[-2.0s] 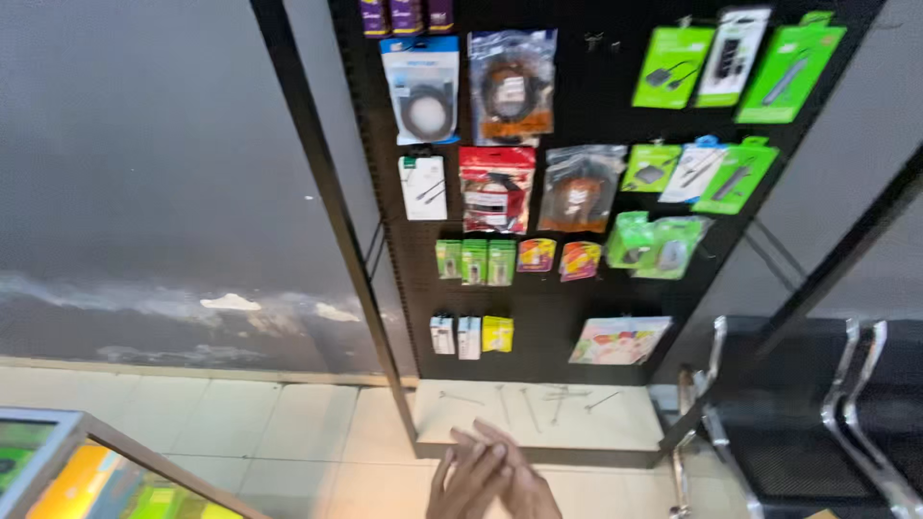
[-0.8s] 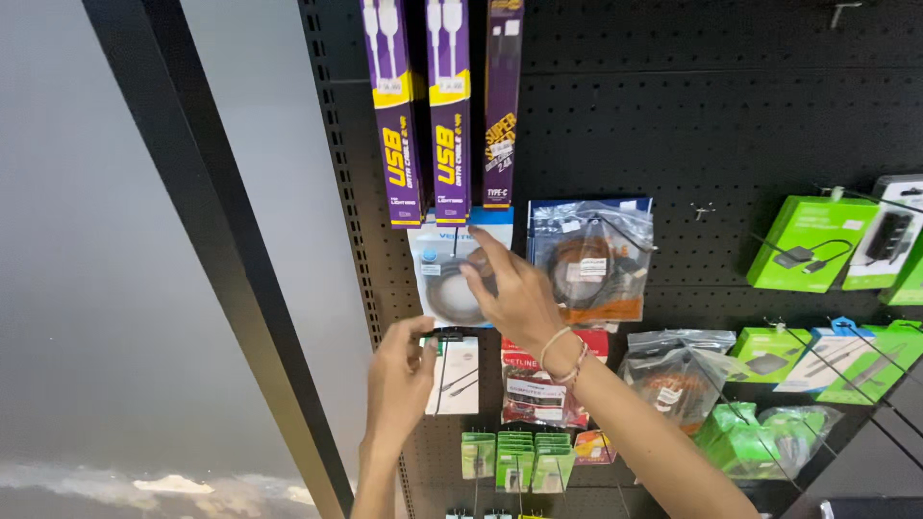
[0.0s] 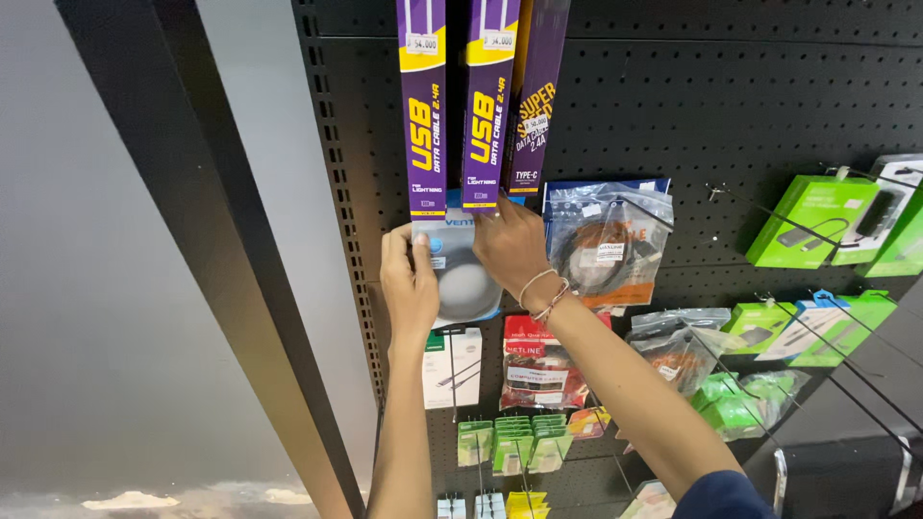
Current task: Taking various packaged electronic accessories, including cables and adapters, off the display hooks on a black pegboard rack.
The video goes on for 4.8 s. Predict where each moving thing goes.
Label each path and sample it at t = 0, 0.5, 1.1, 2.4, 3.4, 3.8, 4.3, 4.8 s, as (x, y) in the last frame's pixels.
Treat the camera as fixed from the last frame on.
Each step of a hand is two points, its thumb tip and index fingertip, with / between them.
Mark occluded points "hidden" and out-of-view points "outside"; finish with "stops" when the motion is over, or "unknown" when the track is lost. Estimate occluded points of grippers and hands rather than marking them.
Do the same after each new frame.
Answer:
black metal peg hook: (477, 219) (489, 229) (496, 240) (472, 212) (467, 149) (488, 149) (469, 237) (484, 262)
left hand: (417, 238)/(426, 232) (419, 240)/(434, 235) (425, 237)/(436, 234) (458, 210)/(463, 217) (464, 190)/(456, 212) (488, 208)/(469, 217) (472, 228)/(467, 233) (470, 229)/(462, 224)
right hand: (480, 209)/(477, 211) (474, 219)/(487, 223) (485, 242)/(492, 233) (473, 214)/(473, 214) (459, 139)/(472, 148) (488, 128)/(489, 147) (476, 242)/(476, 235) (483, 291)/(487, 292)

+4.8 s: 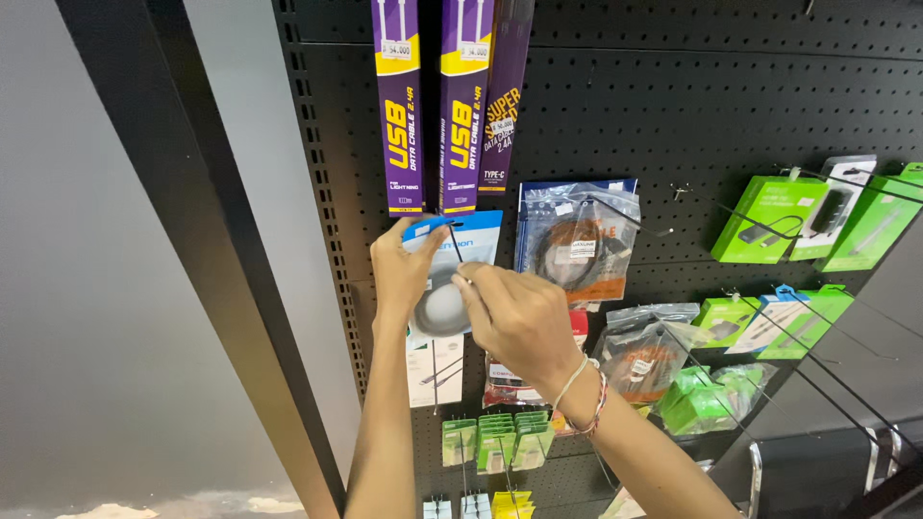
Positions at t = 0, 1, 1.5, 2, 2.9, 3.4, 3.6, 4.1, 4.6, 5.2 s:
white cable box with green logo: (434, 368) (434, 368) (434, 368) (434, 368) (434, 368) (434, 368) (434, 368) (434, 368) (434, 368) (439, 395)
black metal peg hook: (459, 254) (469, 207) (461, 198) (458, 190) (465, 203) (447, 237) (457, 258) (458, 241) stops
black metal peg hook: (434, 372) (434, 372) (434, 372) (434, 372) (434, 372) (434, 372) (434, 372) (434, 372) (434, 372) (442, 339)
left hand: (448, 226)/(441, 221) (443, 228)/(436, 226) (442, 223)/(439, 227) (444, 220)/(436, 232) (453, 213)/(427, 236) (447, 215)/(419, 219) (440, 230)/(397, 209) (404, 325)/(374, 318) (425, 377)/(396, 357) (420, 380)/(412, 364)
right hand: (458, 282)/(462, 282) (455, 196)/(472, 210) (447, 194)/(460, 201) (440, 183)/(447, 193) (464, 199)/(460, 195) (441, 244)/(443, 245) (452, 276)/(454, 278) (508, 385)/(485, 356) (434, 408)/(422, 396) (443, 340)/(441, 334)

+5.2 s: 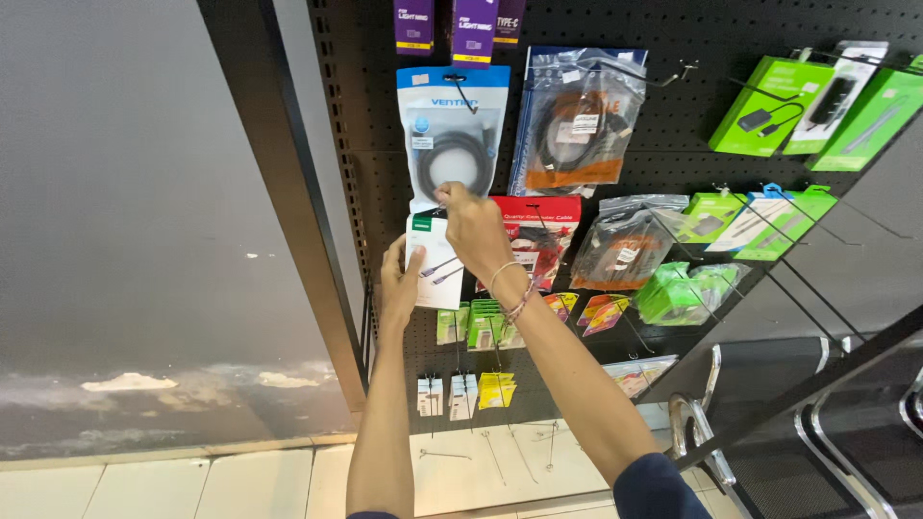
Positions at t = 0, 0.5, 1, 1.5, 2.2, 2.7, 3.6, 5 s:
bunch of clear and orange cable bags: (577, 123) (577, 123) (577, 123) (577, 123) (577, 123) (577, 123) (577, 123) (592, 112)
black metal peg hook: (441, 202) (438, 223) (436, 215) (430, 209) (431, 244) stops
black metal peg hook: (633, 75) (633, 75) (633, 75) (633, 75) (633, 75) (633, 75) (633, 75) outside
left hand: (419, 243)/(411, 232) (418, 253)/(408, 243) (416, 258)/(404, 248) (415, 244)/(403, 236) (413, 253)/(418, 264) (502, 274)/(507, 273) (575, 151)/(550, 123) (585, 111)/(567, 111)
right hand: (443, 198)/(440, 193) (440, 232)/(434, 229) (432, 216)/(426, 217) (427, 209)/(424, 212) (459, 260)/(458, 259) (569, 275)/(570, 264) (648, 130)/(668, 100) outside

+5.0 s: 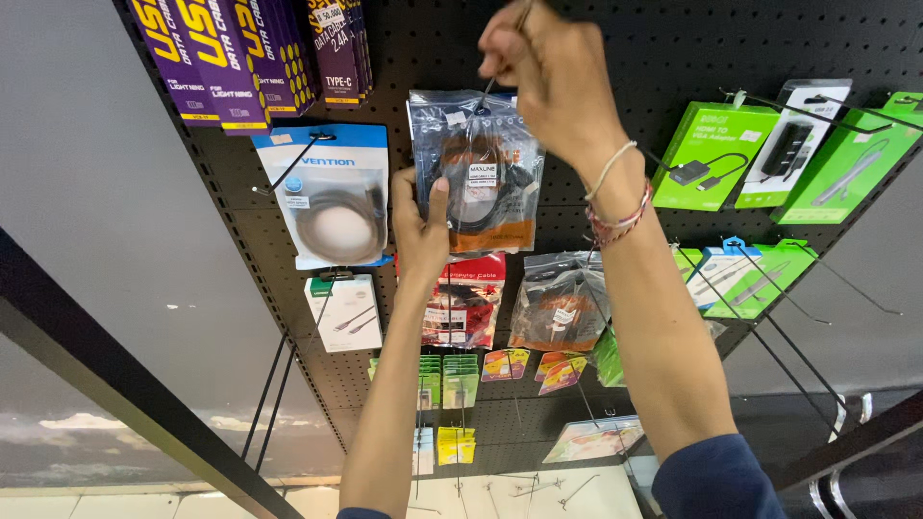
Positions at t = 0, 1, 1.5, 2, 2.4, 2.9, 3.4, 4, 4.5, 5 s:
bunch of clear and orange cable bags: (476, 174) (466, 186) (467, 192) (469, 192) (467, 187) (463, 183) (467, 190) stops
black metal peg hook: (503, 52) (483, 59) (490, 65) (478, 72) (493, 108) (504, 71) (464, 151) (475, 166) stops
black metal peg hook: (642, 148) (642, 148) (642, 148) (642, 148) (642, 148) (642, 148) (642, 148) (642, 148) (642, 148) (657, 63)
left hand: (438, 182)/(432, 178) (429, 197)/(423, 193) (434, 202)/(426, 195) (437, 203)/(423, 185) (440, 203)/(417, 186) (430, 198)/(413, 184) (424, 212)/(401, 187) (445, 217)/(432, 213) (560, 230)/(552, 218) (604, 168)/(588, 150)
right hand: (501, 27)/(492, 44) (472, 34)/(467, 53) (479, 59)/(469, 70) (468, 58)/(462, 73) (489, 106)/(480, 107) (500, 64)/(487, 68) (469, 181)/(451, 165) (503, 187)/(500, 165) (624, 158)/(653, 122) (680, 48)/(665, 69)

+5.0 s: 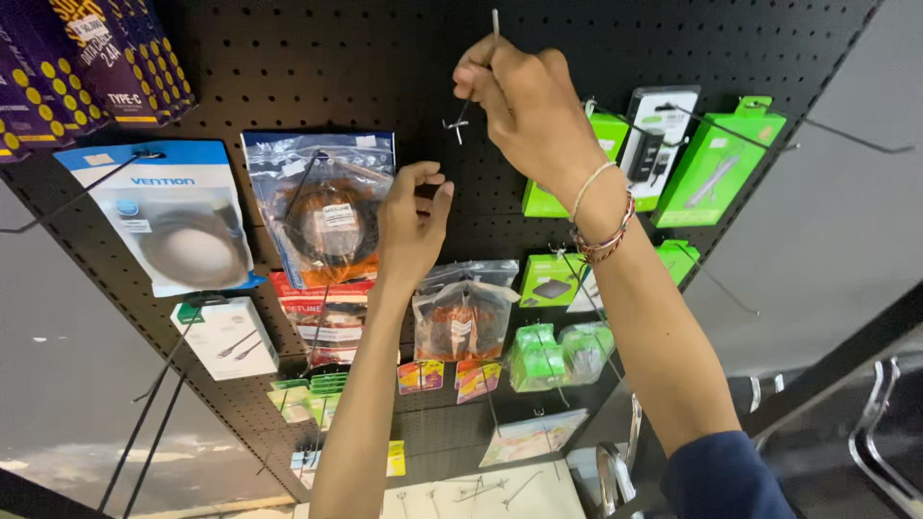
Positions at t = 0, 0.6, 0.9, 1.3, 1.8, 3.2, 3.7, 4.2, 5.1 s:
green HDMI to VGA adapter box: (571, 166) (571, 166) (571, 166) (571, 166) (571, 166) (597, 159) (601, 161) (609, 158) (578, 208)
black metal peg hook: (477, 79) (478, 94) (453, 94) (465, 107) (464, 184) stops
black metal peg hook: (639, 130) (639, 130) (639, 130) (639, 130) (639, 130) hidden (592, 67) (602, 52) (643, 112)
left hand: (446, 186)/(437, 166) (453, 161)/(462, 164) (452, 159)/(464, 174) (455, 144)/(463, 177) (463, 214)/(473, 243) (583, 178)/(566, 170) (590, 177)/(569, 174) (592, 175)/(573, 175) (562, 222)/(545, 216)
right hand: (470, 67)/(468, 88) (469, 92)/(466, 112) (446, 95)/(437, 113) (452, 114)/(441, 120) (474, 229)/(466, 177) unknown

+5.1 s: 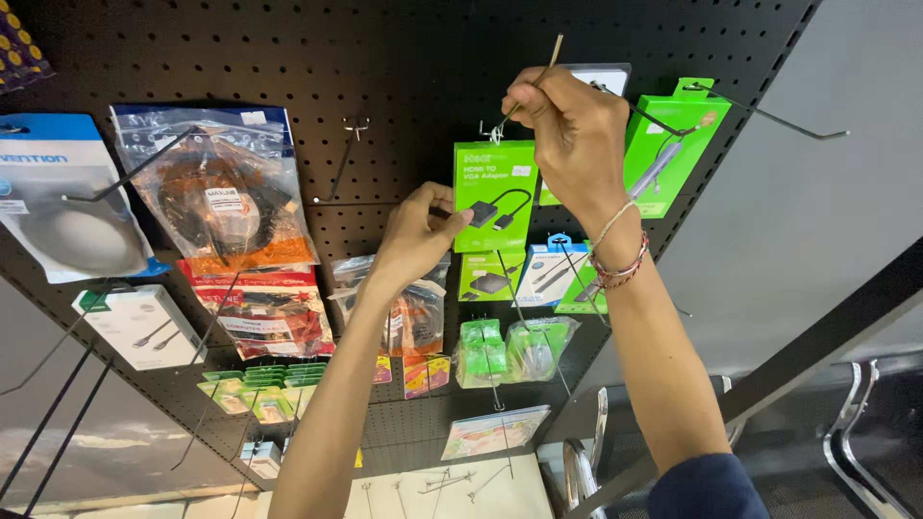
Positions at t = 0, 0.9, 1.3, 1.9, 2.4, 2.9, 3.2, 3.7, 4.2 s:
green HDMI to VGA adapter box: (495, 196) (499, 189) (505, 189) (500, 187) (498, 181) (491, 186) (492, 179) (483, 178) (494, 186)
black metal peg hook: (535, 87) (519, 63) (517, 73) (518, 53) (512, 41) (522, 48) (505, 44) (504, 44) (477, 95)
left hand: (470, 211)/(458, 204) (475, 205)/(465, 200) (475, 201)/(467, 195) (476, 200)/(468, 193) (475, 193)/(468, 190) (474, 198)/(463, 197) (475, 195)/(466, 195) (459, 188)/(455, 193) (460, 196)/(453, 189)
right hand: (518, 86)/(512, 105) (510, 45)/(501, 60) (517, 41)/(497, 54) (513, 62)/(505, 77) (512, 70)/(492, 78) (502, 107)/(494, 116) (515, 103)/(490, 118) (495, 100)/(492, 103) (497, 123)/(488, 121)

